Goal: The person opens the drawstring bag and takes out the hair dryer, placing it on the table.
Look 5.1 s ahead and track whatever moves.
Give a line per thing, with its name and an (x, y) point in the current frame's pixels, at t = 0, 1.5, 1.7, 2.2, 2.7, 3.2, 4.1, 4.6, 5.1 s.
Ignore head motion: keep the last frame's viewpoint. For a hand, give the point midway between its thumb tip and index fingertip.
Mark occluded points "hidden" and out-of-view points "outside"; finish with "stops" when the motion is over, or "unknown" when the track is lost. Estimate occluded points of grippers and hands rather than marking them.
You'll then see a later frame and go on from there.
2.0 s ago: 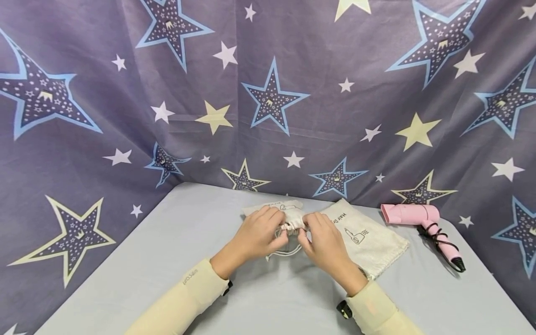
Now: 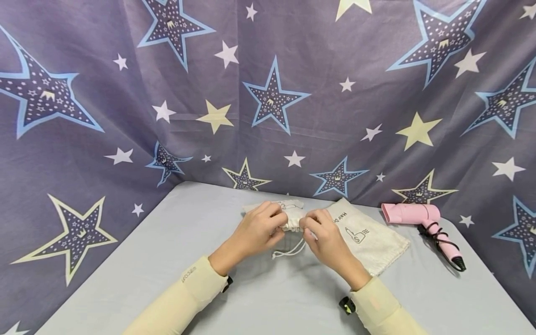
left hand: (270, 225) (267, 222) (266, 222) (263, 218) (262, 216) (261, 214) (256, 209) stops
right hand: (297, 225) (302, 223) (302, 224) (306, 222) (307, 221) (308, 221) (312, 219) stops

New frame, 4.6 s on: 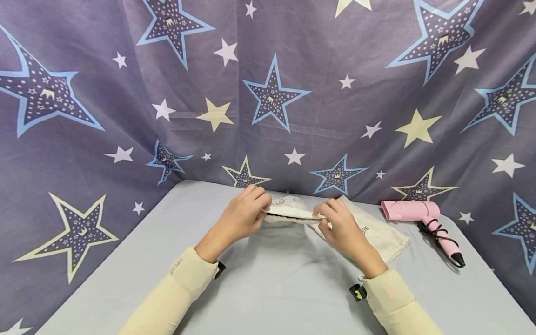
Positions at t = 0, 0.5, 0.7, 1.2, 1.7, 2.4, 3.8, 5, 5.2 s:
cream drawstring bag printed "Hair Dryer": (286, 209) (286, 208) (285, 208) (286, 210) (286, 212) (288, 225) (289, 233) (285, 226) (285, 226)
left hand: (254, 207) (253, 207) (254, 207) (256, 211) (259, 221) (270, 247) (281, 264) (271, 230) (269, 229)
right hand: (312, 216) (315, 215) (315, 215) (315, 216) (316, 220) (319, 242) (319, 257) (293, 262) (287, 264)

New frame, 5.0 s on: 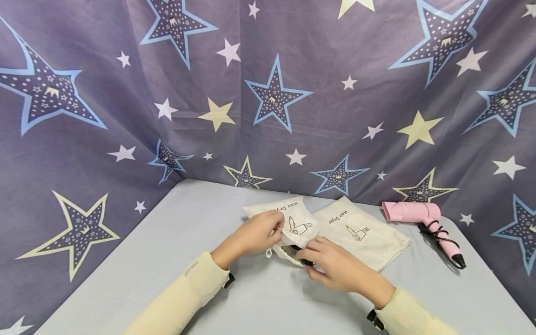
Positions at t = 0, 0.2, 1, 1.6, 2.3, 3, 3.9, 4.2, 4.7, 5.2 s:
dark green hair dryer with black cord: (293, 252) (293, 252) (293, 250) (292, 245) (295, 243) (295, 243) (305, 245) (306, 246) (308, 246) (312, 248)
left hand: (272, 230) (270, 229) (262, 232) (264, 230) (246, 214) (244, 209) (238, 208) (244, 219) (244, 221) (239, 215)
right hand: (294, 262) (288, 264) (289, 251) (292, 250) (292, 248) (292, 248) (305, 251) (306, 250) (307, 249) (313, 251)

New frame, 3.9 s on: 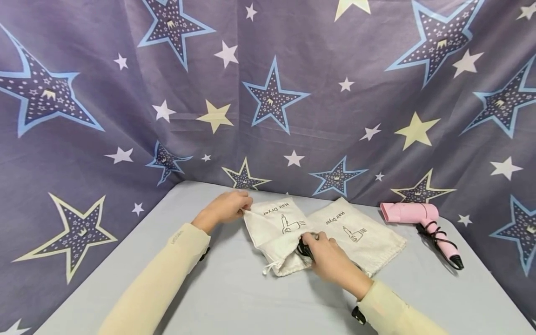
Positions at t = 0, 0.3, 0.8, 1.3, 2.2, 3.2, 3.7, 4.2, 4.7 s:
cream drawstring bag printed "Hair Dryer": (281, 232) (281, 232) (281, 232) (278, 233) (278, 234) (271, 236) (268, 237) stops
dark green hair dryer with black cord: (303, 247) (304, 247) (305, 247) (310, 249) (311, 242) (311, 241) (309, 238) (309, 237) (306, 234)
left hand: (236, 210) (242, 221) (242, 222) (237, 216) (239, 226) (229, 228) (265, 209) (270, 208) (263, 206)
right hand: (303, 252) (304, 252) (305, 251) (311, 252) (310, 243) (312, 241) (311, 236) stops

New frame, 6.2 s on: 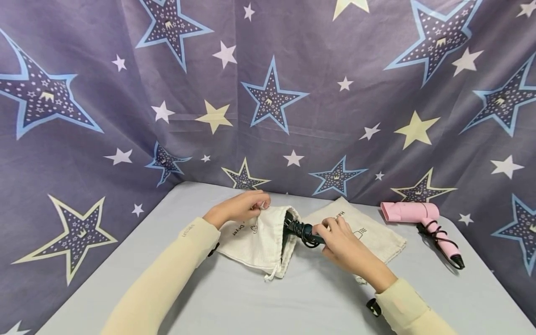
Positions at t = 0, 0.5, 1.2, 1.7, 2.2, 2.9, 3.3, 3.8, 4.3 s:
left hand: (253, 208) (257, 208) (262, 209) (259, 209) (259, 210) (265, 222) (270, 254) (263, 262) (255, 258)

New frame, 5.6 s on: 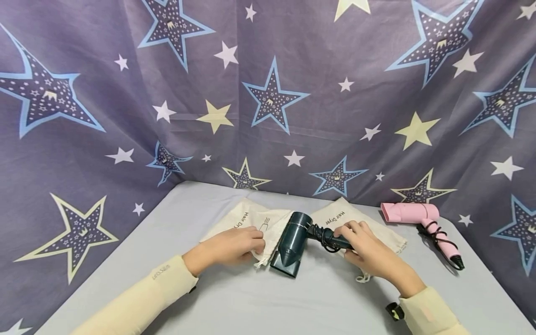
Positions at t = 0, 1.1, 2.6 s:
dark green hair dryer with black cord: (303, 235) (304, 207) (273, 196)
left hand: (247, 251) (242, 264) (236, 269)
right hand: (333, 242) (334, 220) (286, 206)

